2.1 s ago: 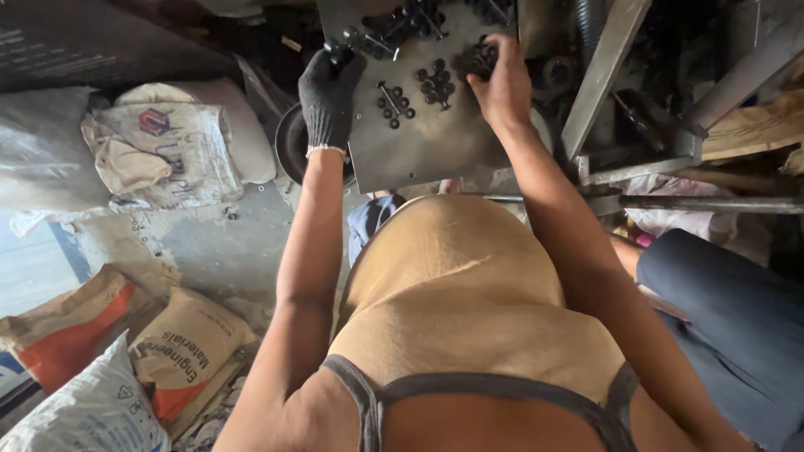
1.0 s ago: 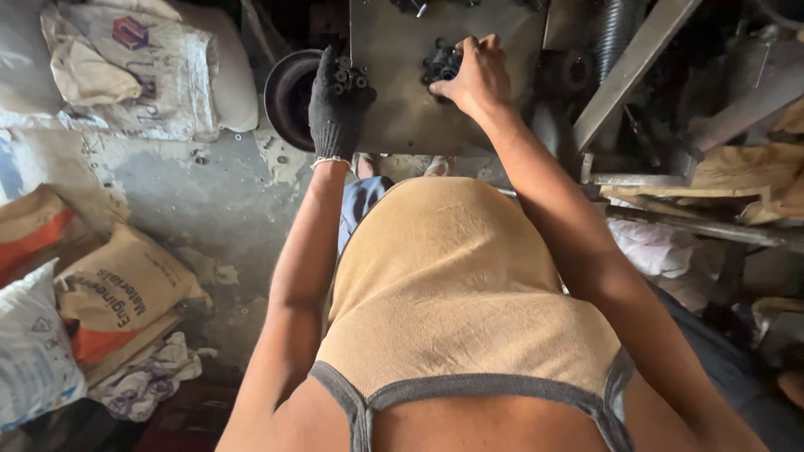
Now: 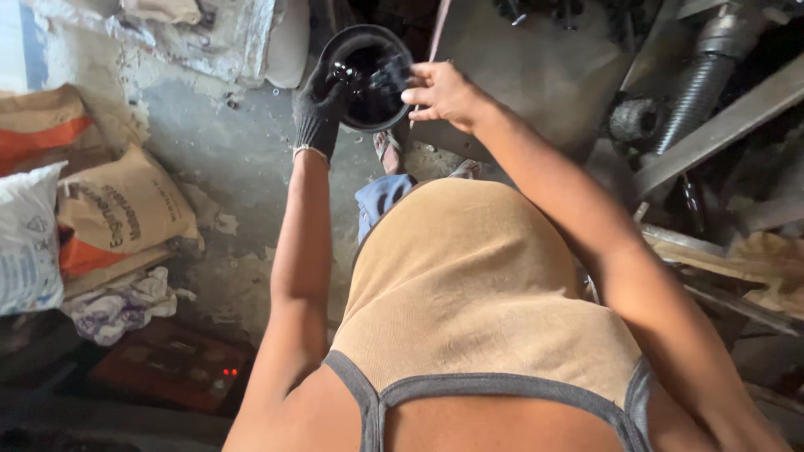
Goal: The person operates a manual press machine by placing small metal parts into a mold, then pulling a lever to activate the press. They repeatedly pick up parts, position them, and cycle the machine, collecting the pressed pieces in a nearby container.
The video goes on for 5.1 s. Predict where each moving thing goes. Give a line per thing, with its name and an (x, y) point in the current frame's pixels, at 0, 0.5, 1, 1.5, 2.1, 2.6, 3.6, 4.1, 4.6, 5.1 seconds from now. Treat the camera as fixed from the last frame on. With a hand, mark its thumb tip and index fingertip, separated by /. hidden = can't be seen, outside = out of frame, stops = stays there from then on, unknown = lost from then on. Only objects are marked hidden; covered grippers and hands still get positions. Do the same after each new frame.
black molded ring cluster: (513, 9) (513, 9) outside (522, 49) (488, 47) (432, 64) hidden hidden hidden hidden
black molded ring cluster: hidden hidden hidden outside (560, 74) (497, 94) hidden hidden hidden hidden
metal mold block: hidden hidden hidden hidden hidden hidden hidden hidden (698, 20) (688, 40)
left hand: (342, 85)/(332, 62) (419, 40)/(410, 12) (580, 8)/outside (521, 73)/(509, 19) (493, 65)/(473, 33) (431, 75)/(421, 46) (328, 68)/(332, 58) (615, 34)/(654, 17) outside (713, 32)/(688, 31)
right hand: (403, 96)/(395, 77) (579, 55)/(599, 32) (578, 77)/(624, 35) (584, 17)/outside (550, 60)/(568, 63) (495, 81)/(495, 69) (509, 106)/(505, 78) (713, 201)/(747, 193) (712, 187)/(722, 186) (713, 192)/(718, 192)

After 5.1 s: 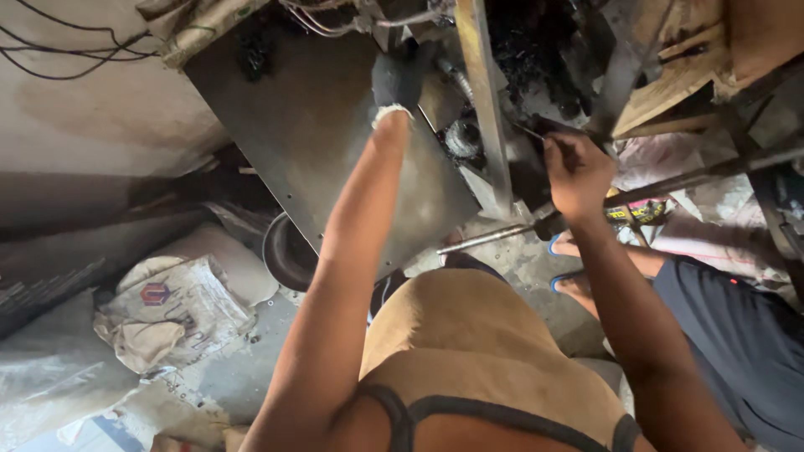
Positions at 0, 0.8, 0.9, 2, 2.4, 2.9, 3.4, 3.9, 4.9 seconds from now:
long steel screw handle bar: (549, 223) (572, 225) (566, 236) (526, 200) (546, 205) (546, 202) (537, 207) (552, 202) (525, 208)
metal mold block: (427, 56) (406, 41) (409, 39) (422, 14) stops
left hand: (432, 43)/(421, 51) (399, 44)/(389, 49) (397, 44)/(391, 50) (381, 234)/(379, 216) (476, 265)/(468, 230) (457, 267)/(444, 265) (455, 282)/(439, 286) (477, 247)/(470, 246) (477, 263)/(463, 264)
right hand: (549, 141)/(553, 137) (692, 239)/(655, 217) (604, 307)/(574, 277) (495, 243)/(484, 236) (702, 141)/(694, 144) (735, 82)/(728, 91) (682, 90)/(664, 94) (717, 84)/(712, 79) outside

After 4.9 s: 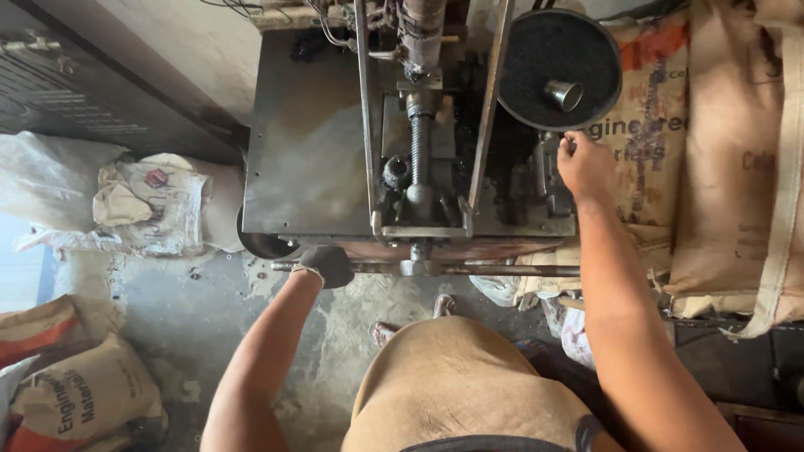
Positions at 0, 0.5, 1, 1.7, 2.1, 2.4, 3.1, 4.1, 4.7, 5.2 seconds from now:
long steel screw handle bar: (421, 267) (422, 270) (422, 268) (425, 268) (427, 268) (427, 267) (428, 267) (437, 260) (442, 259) (434, 260)
valve control lever: (568, 146) (577, 148) (577, 147) (580, 147) (582, 148) (585, 146) (588, 143) (614, 187) (623, 179) (603, 165)
left hand: (347, 271)/(340, 270) (352, 270)/(342, 273) (353, 269)/(342, 273) (357, 270)/(342, 274) (355, 268)/(342, 273) (356, 268)/(343, 272) (359, 268)/(348, 271) (367, 262)/(356, 263) (373, 263)/(362, 261) (341, 264)/(326, 263)
right hand: (565, 140)/(568, 135) (566, 140)/(570, 134) (565, 138)/(568, 134) (571, 137)/(572, 132) (571, 138)/(572, 132) (573, 137)/(574, 130) (581, 135)/(580, 131) (590, 191)/(600, 188) (612, 206)/(609, 189) (599, 201)/(601, 196)

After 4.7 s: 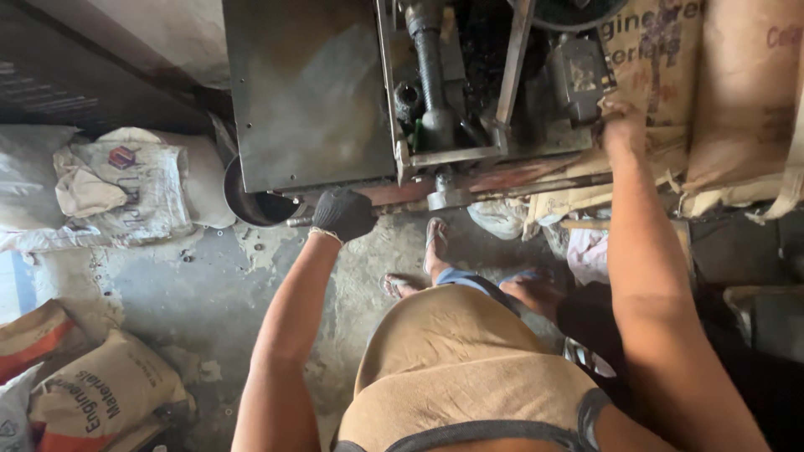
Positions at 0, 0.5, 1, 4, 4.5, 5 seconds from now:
long steel screw handle bar: (447, 198) (437, 202) (445, 206) (443, 212) (443, 210) (441, 218)
valve control lever: (608, 90) (595, 72) (605, 73) hidden hidden (612, 76)
left hand: (376, 215)/(363, 215) (340, 222)/(323, 223) (345, 224)/(331, 226) (345, 236)/(330, 231) stops

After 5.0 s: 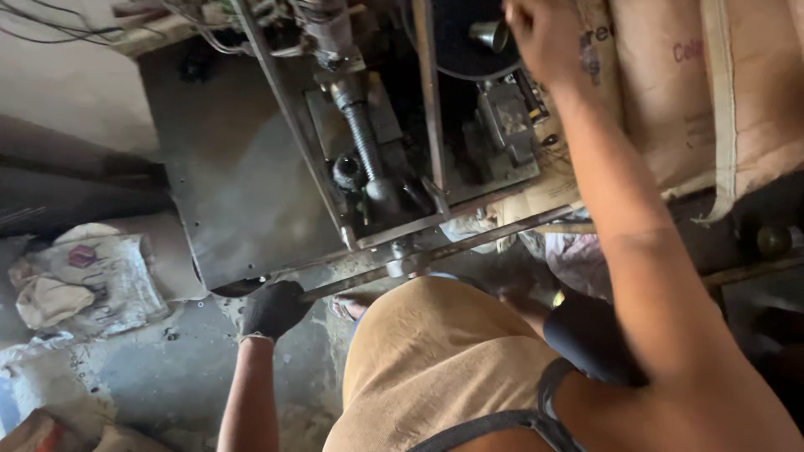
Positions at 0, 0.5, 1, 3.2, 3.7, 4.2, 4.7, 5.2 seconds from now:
long steel screw handle bar: (406, 265) (402, 285) (405, 286) (421, 258) (419, 253) (419, 260) (424, 259) (427, 259)
small steel cup: (490, 35) (495, 35) (479, 33) outside (492, 29) stops
valve control lever: (534, 105) (534, 105) (534, 105) (534, 105) (543, 99) (535, 82) stops
left hand: (312, 297)/(298, 302) (308, 307)/(297, 312) (306, 307)/(296, 311) (320, 297)/(309, 297) (316, 290)/(306, 293) (320, 294)/(309, 297) stops
right hand: (510, 10)/(513, 8) (499, 36)/(499, 39) (490, 24)/(486, 34) outside (544, 79)/(553, 79) (529, 72)/(536, 76) (532, 72)/(541, 77) (531, 72)/(544, 84)

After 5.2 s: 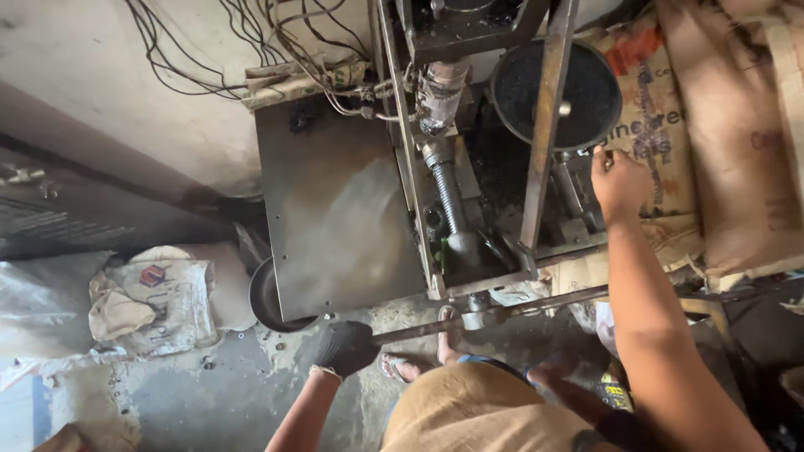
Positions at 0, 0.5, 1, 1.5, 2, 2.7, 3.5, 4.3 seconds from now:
long steel screw handle bar: (480, 318) (482, 303) (499, 317) (508, 326) (502, 324) (478, 325) (468, 326) (477, 317)
valve control lever: (601, 158) (625, 147) (651, 208) hidden hidden hidden hidden hidden
left hand: (376, 344)/(365, 345) (381, 333)/(371, 327) (389, 348)/(375, 344) (397, 353)/(382, 350) (389, 357)/(376, 355) (378, 346)/(366, 345) (412, 336)/(409, 321) (349, 301)/(353, 294)
right hand: (598, 149)/(609, 161) (616, 140)/(622, 151) (654, 222)/(649, 212) (558, 148)/(556, 145) (488, 119)/(489, 116) (686, 220)/(673, 224) (640, 298)/(642, 296) (587, 282)/(574, 278)

